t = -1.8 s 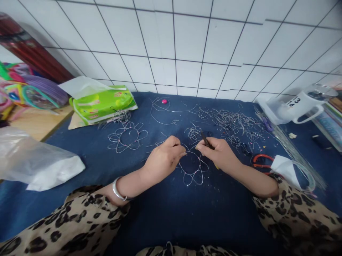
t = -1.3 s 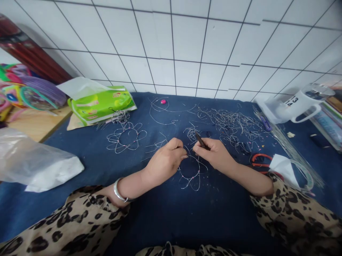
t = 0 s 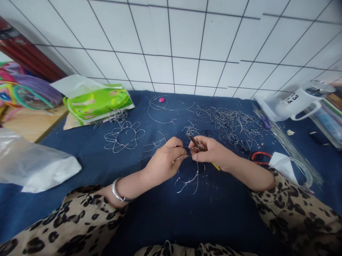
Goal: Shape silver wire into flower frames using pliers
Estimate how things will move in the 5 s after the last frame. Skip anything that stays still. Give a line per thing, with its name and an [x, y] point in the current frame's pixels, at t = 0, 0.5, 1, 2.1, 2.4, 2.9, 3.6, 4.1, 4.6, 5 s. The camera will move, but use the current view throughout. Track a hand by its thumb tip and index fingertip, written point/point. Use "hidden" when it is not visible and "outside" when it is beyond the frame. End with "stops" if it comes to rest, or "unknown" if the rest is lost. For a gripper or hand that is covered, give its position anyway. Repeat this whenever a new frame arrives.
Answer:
yellow-handled pliers: [198, 146] [201, 145] [202, 142] [201, 145] [201, 145] [202, 143] [202, 143] [218, 148] [229, 173] [220, 169]
silver wire flower frame: [189, 170] [191, 168] [193, 166] [192, 169] [193, 170] [193, 167] [189, 167] [181, 159] [176, 170] [168, 166]
left hand: [184, 155]/[189, 158] [186, 156]/[188, 153] [183, 154]/[190, 147] [190, 159]/[188, 161] [188, 158]/[191, 160] [186, 146]/[189, 147] [184, 145]/[182, 147] [175, 137]/[173, 139] [167, 143]/[165, 144] [163, 131]/[164, 133]
right hand: [194, 159]/[192, 149] [195, 157]/[194, 150] [197, 155]/[195, 149] [196, 156]/[195, 150] [197, 157]/[196, 150] [196, 155]/[197, 149] [194, 153]/[195, 149] [212, 146]/[204, 144] [218, 175]/[210, 164] [212, 185]/[210, 168]

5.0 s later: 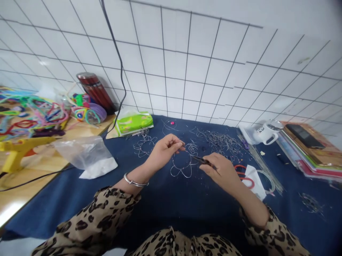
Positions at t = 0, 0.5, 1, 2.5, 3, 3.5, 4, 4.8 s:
yellow-handled pliers: [206, 162] [207, 135] stops
silver wire flower frame: [182, 159] [192, 135] [193, 136] [192, 139] [191, 139] [192, 138] [192, 138] [196, 138]
left hand: [181, 143]/[181, 144] [190, 119]/[191, 121] [189, 121]/[190, 124] [191, 124]/[191, 125] [190, 124]/[191, 124] [191, 125]/[192, 126] [190, 126]/[191, 128] [194, 128]/[192, 123]
right hand: [201, 167]/[202, 163] [202, 138]/[208, 134] [203, 138]/[209, 133] [202, 138]/[210, 138] [203, 138]/[211, 139] [203, 139]/[211, 141] stops

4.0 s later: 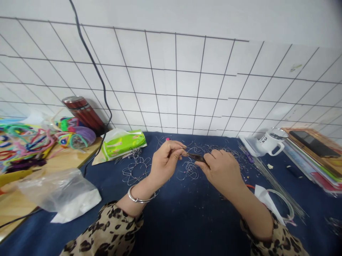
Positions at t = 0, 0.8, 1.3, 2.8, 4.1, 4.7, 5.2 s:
left hand: [181, 150]/[182, 152] [186, 151]/[183, 146] [185, 152]/[183, 152] [184, 155]/[188, 157] [183, 149]/[187, 148] stops

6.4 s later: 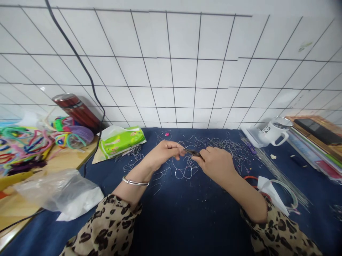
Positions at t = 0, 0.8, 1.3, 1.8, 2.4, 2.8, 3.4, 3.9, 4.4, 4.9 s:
silver wire flower frame: [182, 161] [185, 161] [185, 161] [189, 160] [192, 156] [192, 157] [191, 159] [188, 159] [186, 157] [190, 156]
right hand: [195, 157]/[205, 159] [196, 158]/[205, 157] [196, 158]/[205, 158] [199, 160]/[209, 160] [202, 158]/[211, 160] [201, 157]/[211, 160] [200, 161]/[210, 163] [195, 161]/[206, 165] [190, 159]/[198, 166] [195, 159]/[203, 166]

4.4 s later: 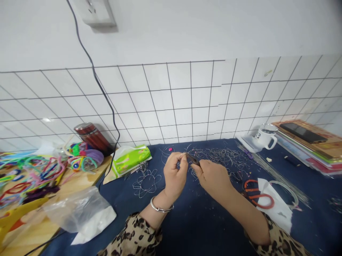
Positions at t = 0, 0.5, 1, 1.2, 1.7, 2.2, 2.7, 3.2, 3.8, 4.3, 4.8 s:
yellow-handled pliers: [196, 162] [199, 161] [209, 159] [206, 161] [205, 162] [204, 164] [203, 164] stops
silver wire flower frame: [191, 164] [194, 162] [196, 163] [195, 165] [194, 167] [194, 168] [193, 169] [192, 169] [192, 169] stops
left hand: [185, 157]/[188, 159] [187, 156]/[190, 160] [187, 155]/[189, 158] [190, 158]/[191, 162] [189, 159]/[190, 164] [189, 160]/[189, 166] [188, 161]/[189, 167] [188, 162]/[189, 166] [188, 161]/[189, 164] [189, 161]/[190, 165] [190, 163]/[191, 166]
right hand: [194, 165]/[202, 170] [198, 164]/[205, 170] [208, 163]/[217, 165] [207, 165]/[216, 167] [205, 165]/[214, 166] [204, 167]/[212, 167] [202, 168]/[211, 167] [202, 167]/[211, 166] [202, 167]/[209, 165] [201, 167]/[208, 165] [204, 167]/[209, 165]

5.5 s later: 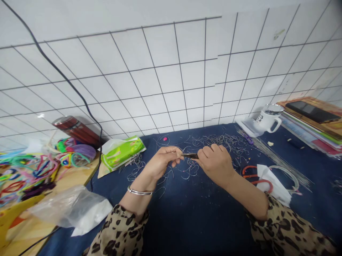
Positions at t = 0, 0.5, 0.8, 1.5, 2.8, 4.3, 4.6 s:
right hand: [197, 157]/[204, 157] [197, 157]/[205, 157] [197, 158]/[206, 158] [199, 159]/[207, 160] [201, 158]/[208, 160] [196, 161]/[210, 168] [197, 161]/[209, 168]

